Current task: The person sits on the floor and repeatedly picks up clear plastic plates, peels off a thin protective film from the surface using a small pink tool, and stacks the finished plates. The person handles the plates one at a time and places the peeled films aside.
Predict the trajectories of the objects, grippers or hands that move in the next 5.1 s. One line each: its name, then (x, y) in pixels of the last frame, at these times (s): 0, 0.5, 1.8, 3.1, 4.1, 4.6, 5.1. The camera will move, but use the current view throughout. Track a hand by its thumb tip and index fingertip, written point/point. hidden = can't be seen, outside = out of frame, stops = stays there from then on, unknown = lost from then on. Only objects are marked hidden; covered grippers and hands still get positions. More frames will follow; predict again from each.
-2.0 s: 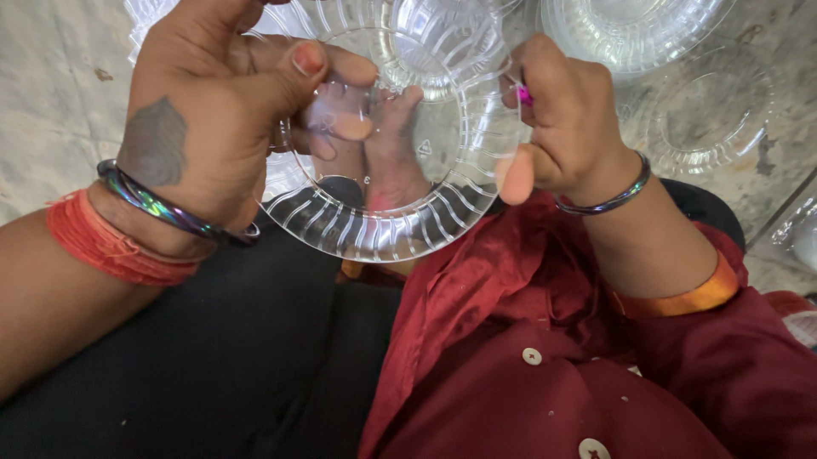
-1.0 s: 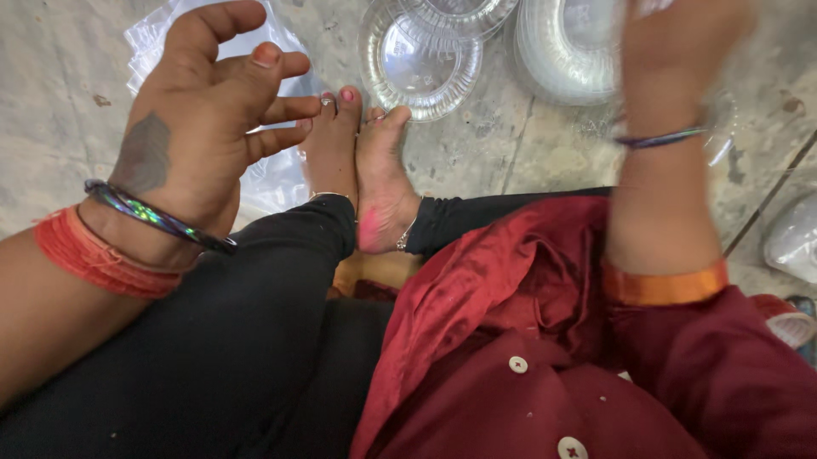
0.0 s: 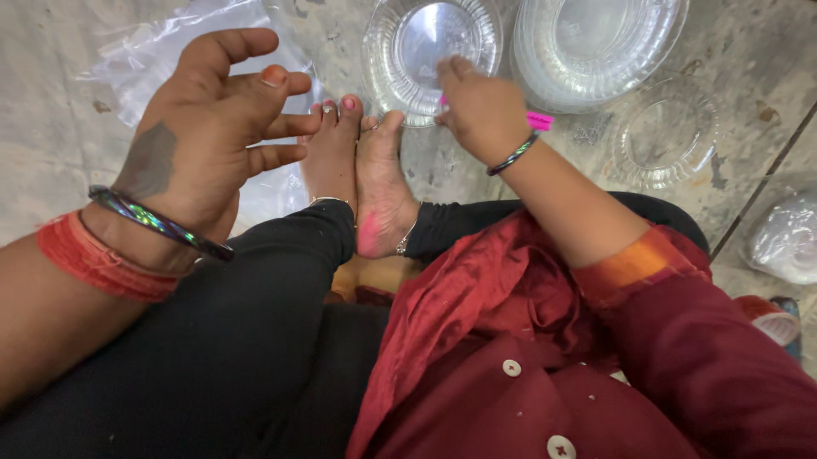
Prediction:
pink craft knife: (495, 112) (493, 111) (568, 79) (481, 129) (528, 97) (493, 117) (487, 132)
clear plastic plate: (431, 51) (427, 47) (376, 113) (367, 114) (375, 128) (381, 137) (360, 137)
left hand: (276, 74)/(269, 42) (280, 78)/(276, 46) (308, 85)/outside (289, 38)/outside (333, 91)/(347, 10) (334, 85)/(331, 12) (307, 69)/(297, 4)
right hand: (441, 108)/(443, 59) (448, 103)/(438, 73) (666, 39)/(578, 16) (453, 209)/(480, 112) (562, 40)/(518, 44) (495, 223)/(490, 117) (456, 215)/(478, 116)

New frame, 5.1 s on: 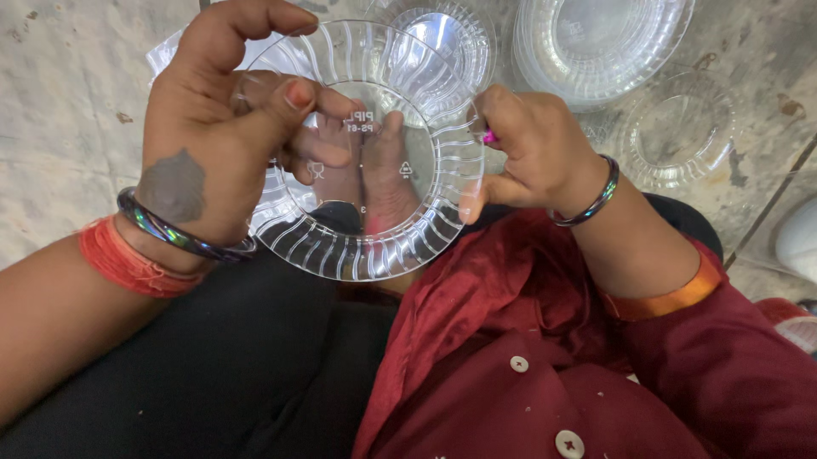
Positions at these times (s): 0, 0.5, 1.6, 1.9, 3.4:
pink craft knife: (489, 136) (469, 133) outside outside (493, 81)
clear plastic plate: (357, 150) (341, 124) (596, 8) (590, 8) (599, 22)
clear plastic plate: (431, 56) (431, 56) (431, 56) (431, 56) (420, 74)
left hand: (308, 86)/(298, 23) (277, 60)/(255, 5) outside outside (319, 82)/(310, 46)
right hand: (460, 219)/(480, 121) (440, 178)/(465, 117) outside outside (432, 72)/(449, 69)

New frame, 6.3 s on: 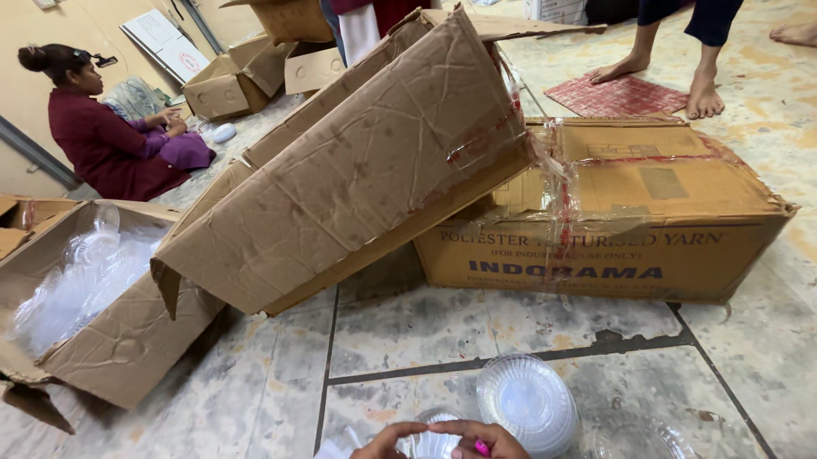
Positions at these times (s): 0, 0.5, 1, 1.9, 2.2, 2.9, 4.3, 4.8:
pink craft knife: (483, 448) (509, 451) outside (513, 452) (559, 366) outside (510, 422) (492, 453)
clear plastic plate: (431, 444) (412, 443) outside (419, 458) (520, 395) stops
clear plastic plate: hidden hidden (430, 434) (430, 434) (430, 434) (425, 447) (400, 447) (404, 437)
left hand: (404, 451)/(411, 420) (369, 421)/(359, 383) outside/(409, 412) (386, 443)/(379, 397) (377, 445)/(367, 416) (369, 458)/(358, 434) (362, 437)/(367, 405) (369, 429)/(366, 400)
right hand: (456, 453)/(440, 426) (475, 450)/(472, 407) (483, 454)/(470, 429) (485, 440)/(489, 415) (544, 367)/(545, 347) outside (520, 402)/(501, 395) outside/(485, 449)

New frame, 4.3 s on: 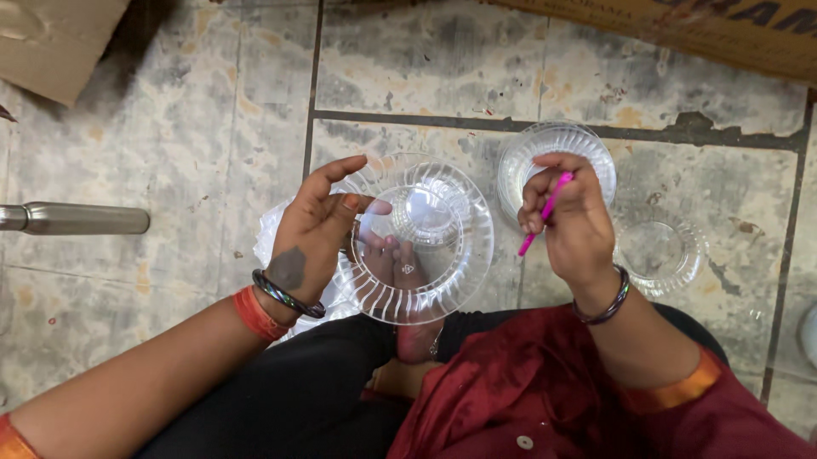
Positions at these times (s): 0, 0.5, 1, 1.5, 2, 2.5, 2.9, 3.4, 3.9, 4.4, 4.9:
pink craft knife: (545, 213) (508, 237) (503, 235) (502, 234) (512, 231) (507, 235) (518, 238) (572, 211) (601, 179) (529, 190) (485, 239)
clear plastic plate: (411, 242) (418, 236) (416, 232) (420, 210) (426, 243) (416, 231) (426, 203) (466, 210) (519, 190) (561, 177) (561, 177)
left hand: (356, 199)/(363, 161) (365, 196)/(363, 156) (362, 194)/(360, 164) (360, 195)/(345, 174) (387, 218)/(394, 188) (377, 208)/(379, 174) (383, 199)/(377, 165) (397, 222)/(397, 174) (387, 220)/(386, 181) (369, 215)/(360, 186) (371, 214)/(361, 187)
right hand: (572, 195)/(542, 179) (487, 322)/(500, 230) (472, 291)/(500, 224) (469, 301)/(497, 226) (497, 328)/(502, 213) (483, 300)/(506, 229) (495, 240)/(500, 206) (539, 201)/(550, 156) (580, 174)/(568, 159) (527, 192)/(524, 172) (459, 238)/(442, 220)

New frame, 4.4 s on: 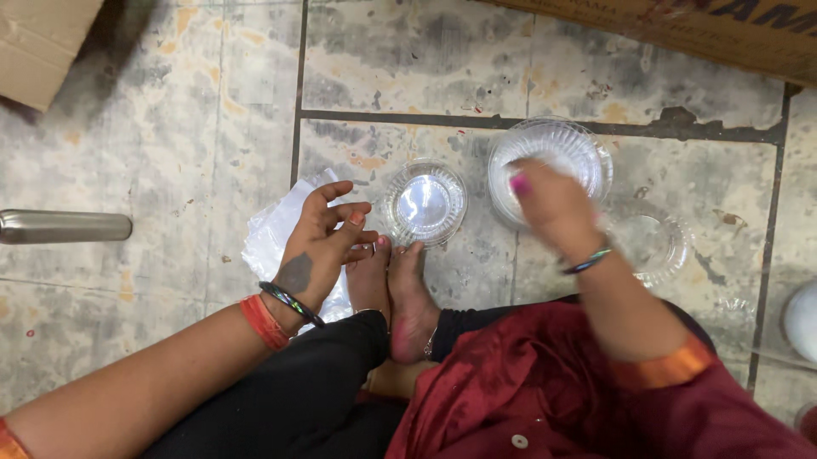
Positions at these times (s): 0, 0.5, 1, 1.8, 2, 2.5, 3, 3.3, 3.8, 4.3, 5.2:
pink craft knife: (520, 186) (477, 236) (478, 228) (517, 227) (502, 227) (472, 304) (470, 316) (472, 324) (475, 347) (484, 290) (489, 286)
clear plastic plate: (425, 203) (421, 206) (405, 210) (414, 279) (424, 294) (409, 361) (399, 364) (396, 365) (385, 353) (377, 298) (403, 319)
left hand: (361, 215)/(350, 186) (362, 214)/(351, 186) (348, 216)/(338, 190) (382, 231)/(387, 198) (402, 245)/(407, 216) (428, 317)/(441, 303) (426, 327)/(437, 310) (413, 318)/(430, 305) (391, 297)/(418, 271) (359, 231)/(369, 205) (393, 262)/(423, 228)
right hand: (518, 188)/(514, 169) (451, 237)/(434, 219) (449, 225)/(436, 210) (540, 206)/(502, 198) (504, 252)/(476, 229) (514, 398)/(464, 305) (508, 414)/(465, 307) (502, 416)/(473, 312) (465, 388)/(469, 330) (482, 340)/(477, 299) (500, 386)/(470, 278)

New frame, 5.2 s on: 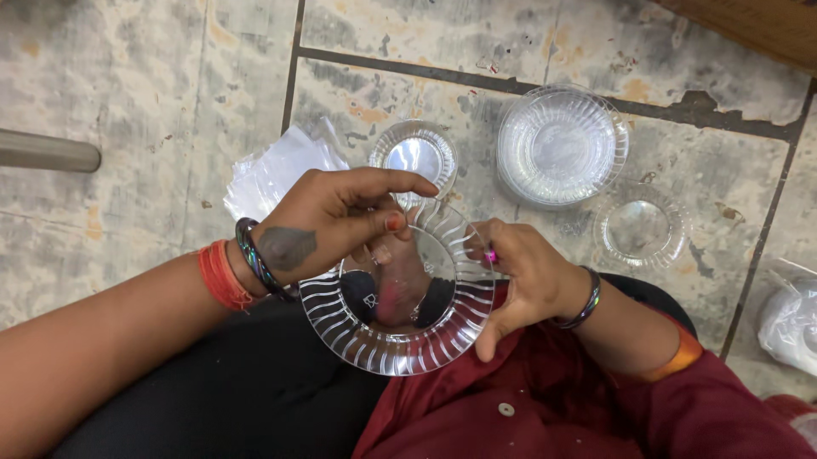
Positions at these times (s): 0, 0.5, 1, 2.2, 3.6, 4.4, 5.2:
pink craft knife: (490, 258) (500, 259) (501, 243) (532, 201) (476, 198) (512, 229) (482, 218)
clear plastic plate: (398, 283) (397, 267) (398, 251) (401, 204) (581, 144) stops
clear plastic plate: (414, 159) (414, 159) (414, 159) (414, 159) (410, 159) (355, 214) (387, 252)
left hand: (395, 222)/(429, 189) (386, 197)/(412, 165) (384, 180)/(403, 147) (375, 181)/(388, 145) (358, 196)/(352, 170) (331, 171)/(337, 122) (363, 200)/(387, 157)
right hand: (491, 358)/(472, 247) (478, 312)/(487, 232) (472, 339)/(494, 224) (484, 219)/(498, 186) (438, 188)/(424, 174) (512, 235)/(484, 191) (471, 316)/(471, 211)

